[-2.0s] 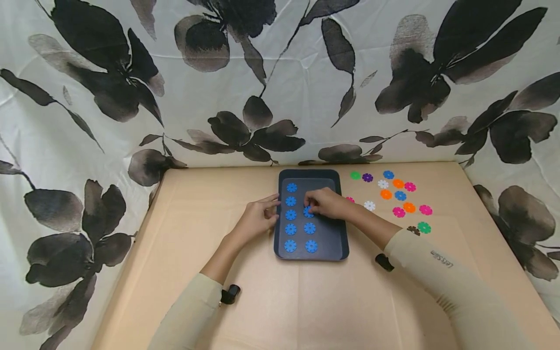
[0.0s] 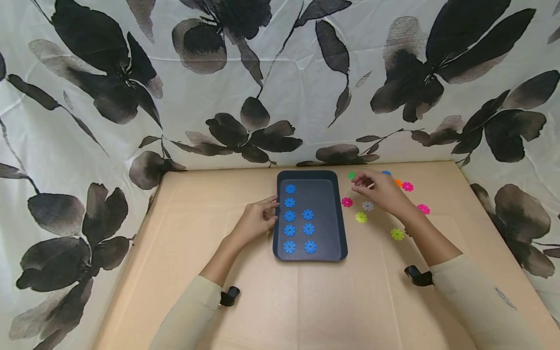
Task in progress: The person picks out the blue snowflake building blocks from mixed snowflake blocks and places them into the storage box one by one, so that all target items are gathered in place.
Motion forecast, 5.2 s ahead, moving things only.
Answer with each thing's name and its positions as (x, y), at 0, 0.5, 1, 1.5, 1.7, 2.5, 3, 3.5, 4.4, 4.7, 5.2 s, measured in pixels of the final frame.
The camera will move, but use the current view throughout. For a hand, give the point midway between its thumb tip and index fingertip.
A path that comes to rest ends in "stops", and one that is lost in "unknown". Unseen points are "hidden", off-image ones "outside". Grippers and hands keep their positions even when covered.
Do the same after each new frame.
blue snowflake block: (398, 195) (398, 195) (398, 195) (397, 196) (397, 195) (398, 195) (391, 191) (367, 183) (320, 187) (313, 193) (308, 198)
right hand: (353, 186) (390, 184) (402, 191) (401, 196) (401, 196) (401, 195) (394, 190) (369, 183) (321, 184) (314, 189) (308, 195)

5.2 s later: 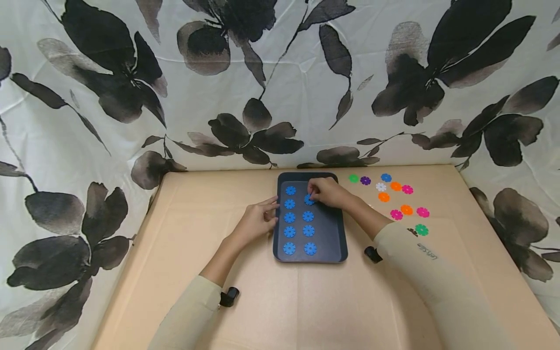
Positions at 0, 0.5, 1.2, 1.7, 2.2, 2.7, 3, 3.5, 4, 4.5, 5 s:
right hand: (309, 196) (307, 199) (307, 201) (312, 192) (340, 182) (374, 176) (384, 174) (388, 176) stops

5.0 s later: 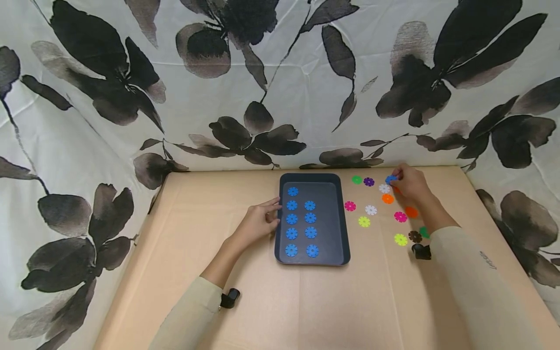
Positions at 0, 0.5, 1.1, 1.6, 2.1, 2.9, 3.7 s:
blue snowflake block: (391, 179) (388, 178) (369, 176) (337, 180) (315, 189) (310, 193) (310, 198)
right hand: (393, 179) (392, 176) (372, 174) (338, 179) (314, 185) (310, 190) (311, 193)

